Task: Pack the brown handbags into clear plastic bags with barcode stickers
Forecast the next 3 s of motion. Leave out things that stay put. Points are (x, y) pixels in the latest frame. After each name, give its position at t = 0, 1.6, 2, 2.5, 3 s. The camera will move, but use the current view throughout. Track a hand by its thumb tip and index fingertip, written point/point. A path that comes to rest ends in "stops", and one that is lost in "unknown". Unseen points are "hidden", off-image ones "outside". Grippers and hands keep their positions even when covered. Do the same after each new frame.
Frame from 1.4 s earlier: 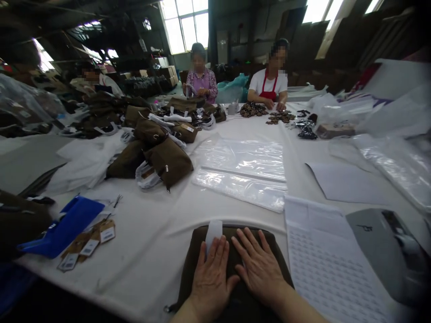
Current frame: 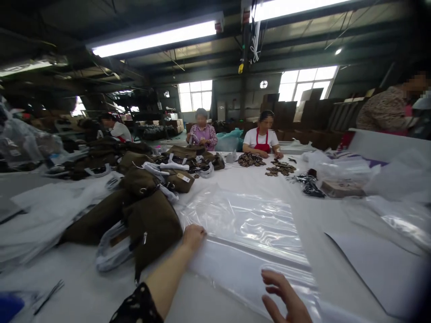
clear plastic bag: (246, 265) outside (248, 306) (245, 304) (243, 299)
left hand: (210, 231)/(208, 232) outside outside outside outside
right hand: (268, 292)/(262, 270) outside outside outside outside

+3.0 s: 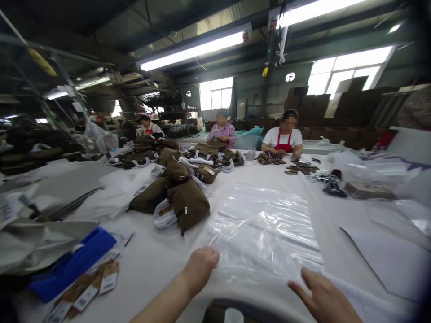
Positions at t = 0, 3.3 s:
brown handbag: (242, 315) outside
clear plastic bag: (259, 247) outside
left hand: (215, 266)/(216, 267) outside

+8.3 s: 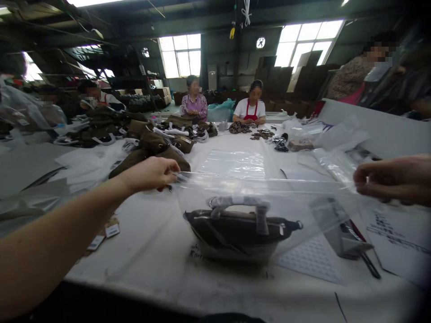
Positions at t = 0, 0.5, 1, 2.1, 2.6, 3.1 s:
brown handbag: (239, 237) (237, 226) (234, 222) (229, 201) (231, 201) (231, 205)
clear plastic bag: (249, 215) (246, 203) (242, 200) (233, 184) (232, 215) (233, 239)
left hand: (180, 182)/(180, 176) (180, 155)/(174, 156) (161, 164)/(164, 153) (184, 150)/(186, 157) (191, 209)/(191, 220) (193, 236)/(196, 248)

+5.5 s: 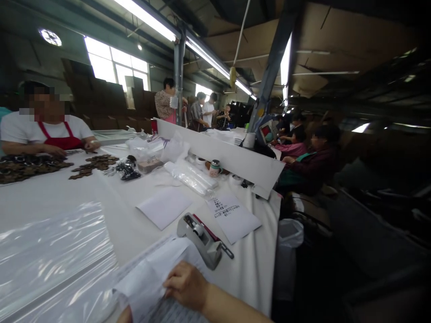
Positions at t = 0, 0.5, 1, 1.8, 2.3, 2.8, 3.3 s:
white barcode sticker sheet: (158, 283) (163, 307) (163, 302) (164, 311) (165, 312) outside outside
right hand: (161, 298)/(163, 288) (169, 297)/(166, 294) (170, 296)/(166, 297) (170, 295)/(167, 291) (171, 288)/(175, 293) unknown

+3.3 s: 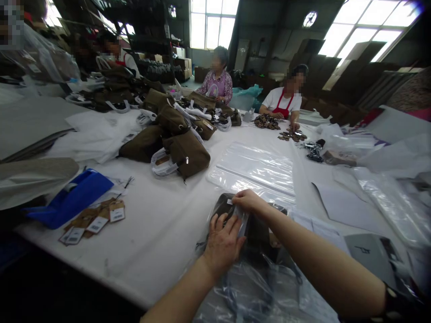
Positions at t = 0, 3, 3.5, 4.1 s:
brown handbag: (249, 231) (263, 270) (260, 268) (260, 266)
clear plastic bag: (253, 265) (251, 264) (249, 255) (249, 254)
right hand: (232, 202)/(235, 206) (338, 276)/(324, 272) (309, 251)/(315, 258) (305, 265)/(295, 243)

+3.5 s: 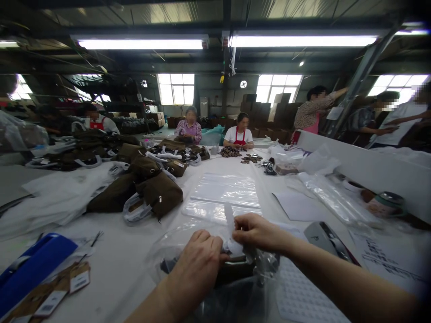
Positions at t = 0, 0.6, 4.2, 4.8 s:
brown handbag: (222, 276) (222, 274) (227, 264) (221, 223)
clear plastic bag: (215, 269) (219, 266) (225, 249) (224, 229)
right hand: (234, 239)/(238, 242) (235, 250)/(229, 237) (314, 234)/(311, 236) (288, 223)/(288, 236)

